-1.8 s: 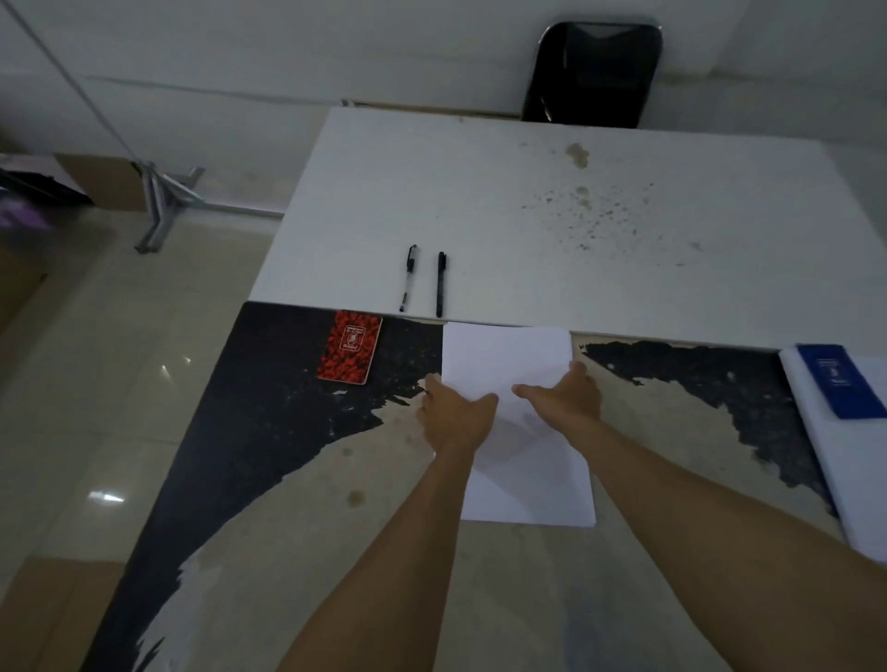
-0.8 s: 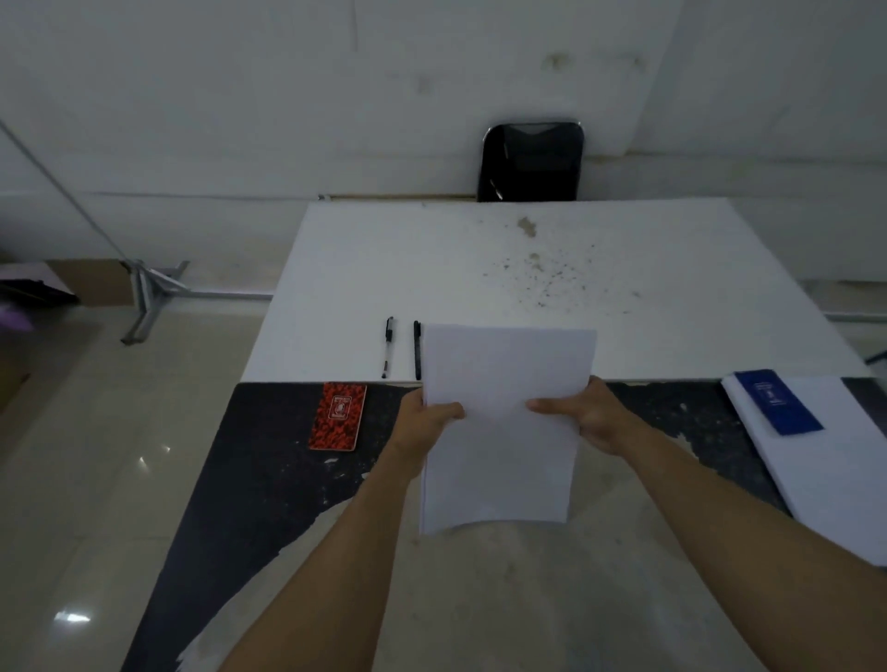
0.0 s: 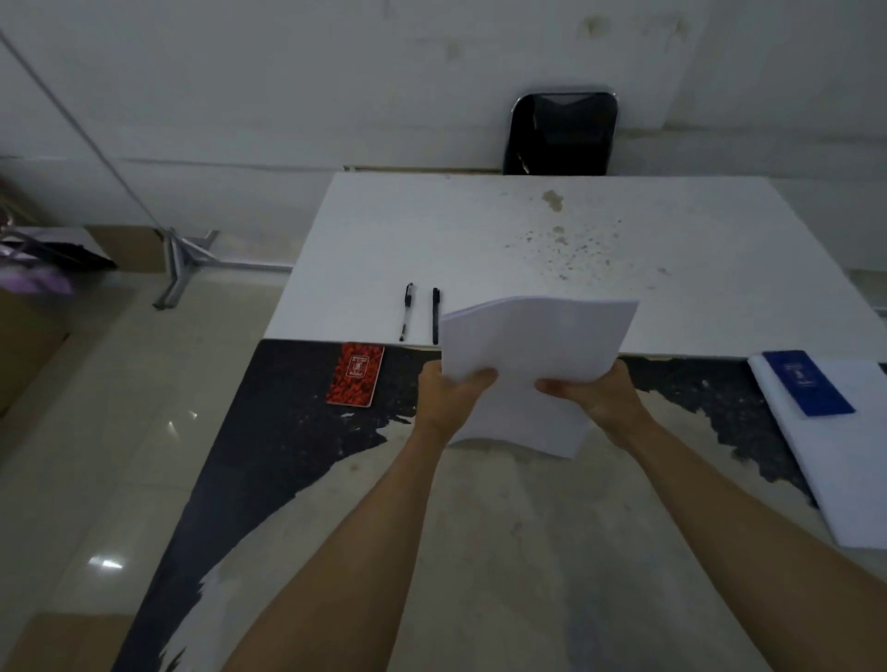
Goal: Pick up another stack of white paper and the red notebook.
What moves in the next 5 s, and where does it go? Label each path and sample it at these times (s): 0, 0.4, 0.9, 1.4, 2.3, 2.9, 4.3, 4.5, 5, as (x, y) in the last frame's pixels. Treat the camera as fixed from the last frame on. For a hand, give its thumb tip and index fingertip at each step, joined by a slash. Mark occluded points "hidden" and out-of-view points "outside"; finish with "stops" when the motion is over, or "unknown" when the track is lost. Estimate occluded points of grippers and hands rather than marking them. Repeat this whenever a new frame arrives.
stack of white paper: (527, 374) (484, 423) (471, 491) (446, 518) (389, 438) (411, 420) (701, 459) stops
red spiral notebook: (356, 374) (356, 374) (356, 374) (358, 363) (358, 365) (372, 360) (662, 383) (661, 379) (652, 383)
left hand: (497, 375)/(485, 367) (448, 388)/(438, 381) (381, 398)/(345, 360) (376, 389)/(351, 380) (365, 381)/(358, 379) (367, 380)/(364, 357) (660, 404)/(657, 370) (675, 400)/(663, 362) (669, 403)/(648, 363)
right hand: (541, 382)/(558, 353) (511, 388)/(508, 368) (494, 447)/(493, 435) (467, 479)/(464, 467) (404, 405)/(408, 388) (432, 392)/(431, 375) (715, 412)/(726, 359) (712, 406)/(727, 356) (706, 403)/(723, 366)

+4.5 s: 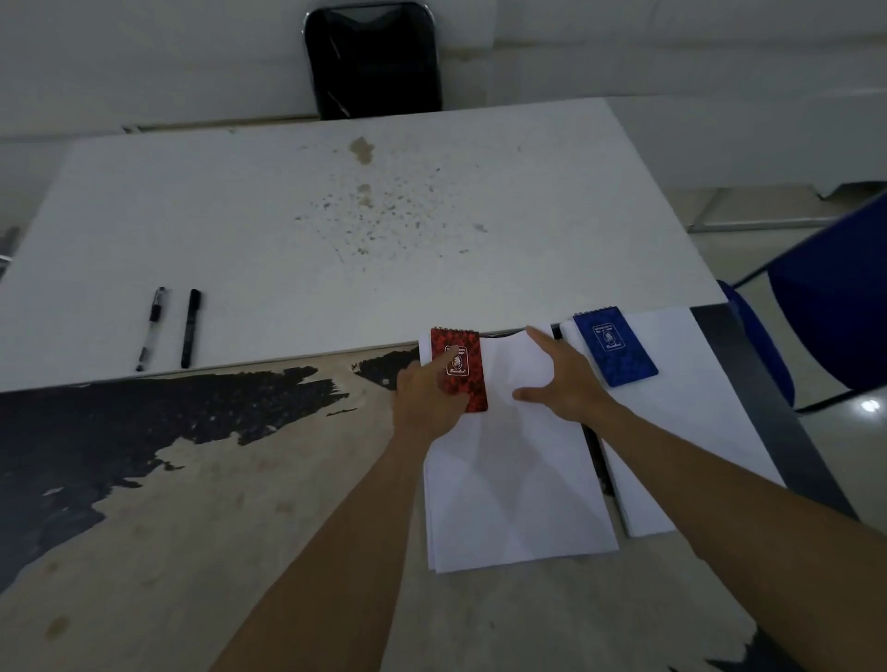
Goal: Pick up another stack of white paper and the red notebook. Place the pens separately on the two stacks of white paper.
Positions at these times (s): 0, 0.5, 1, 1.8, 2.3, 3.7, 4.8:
clear pen with black cap: (151, 328) (151, 328) (151, 328) (151, 328) (151, 328) (229, 333) (505, 381)
black pen: (190, 328) (190, 328) (190, 328) (190, 328) (190, 328) (269, 327) (665, 349)
left hand: (464, 397)/(457, 348) (462, 399)/(444, 351) (459, 398)/(419, 345) (764, 522)/(630, 441) (475, 427)/(420, 365) (227, 356)/(225, 370) (505, 396)/(505, 401)
right hand: (511, 393)/(531, 328) (508, 389)/(532, 339) (531, 369)/(557, 331) (576, 353)/(631, 332) (483, 322)/(539, 275) (285, 344)/(280, 342) (667, 358)/(672, 356)

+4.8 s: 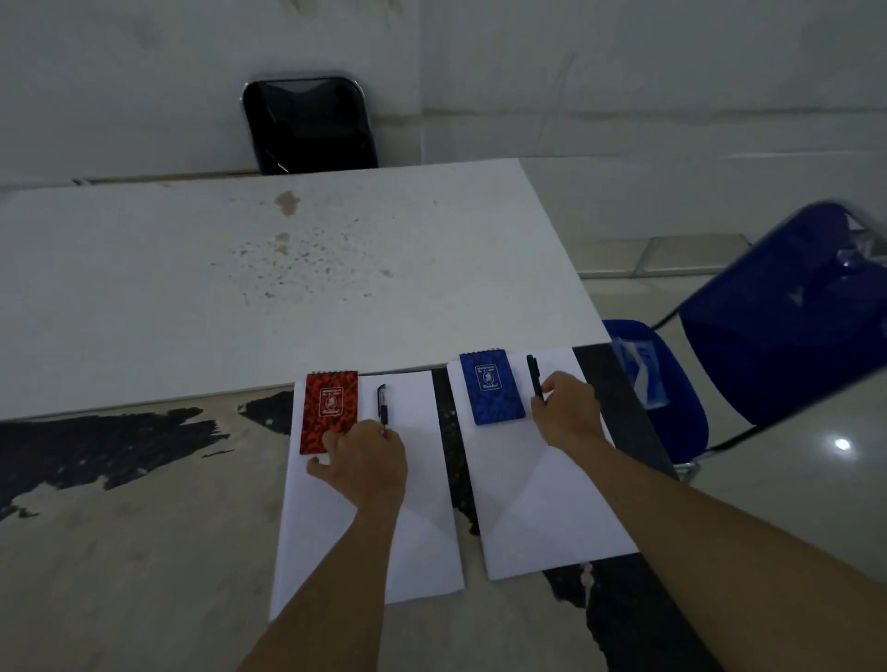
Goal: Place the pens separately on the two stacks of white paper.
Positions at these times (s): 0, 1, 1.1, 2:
left hand: (382, 435)/(383, 440) (533, 601)/(475, 466) (527, 589)/(469, 465) (348, 615)/(282, 485)
right hand: (539, 395)/(546, 393) (536, 487)/(607, 428) (535, 484)/(604, 431) (408, 614)/(408, 456)

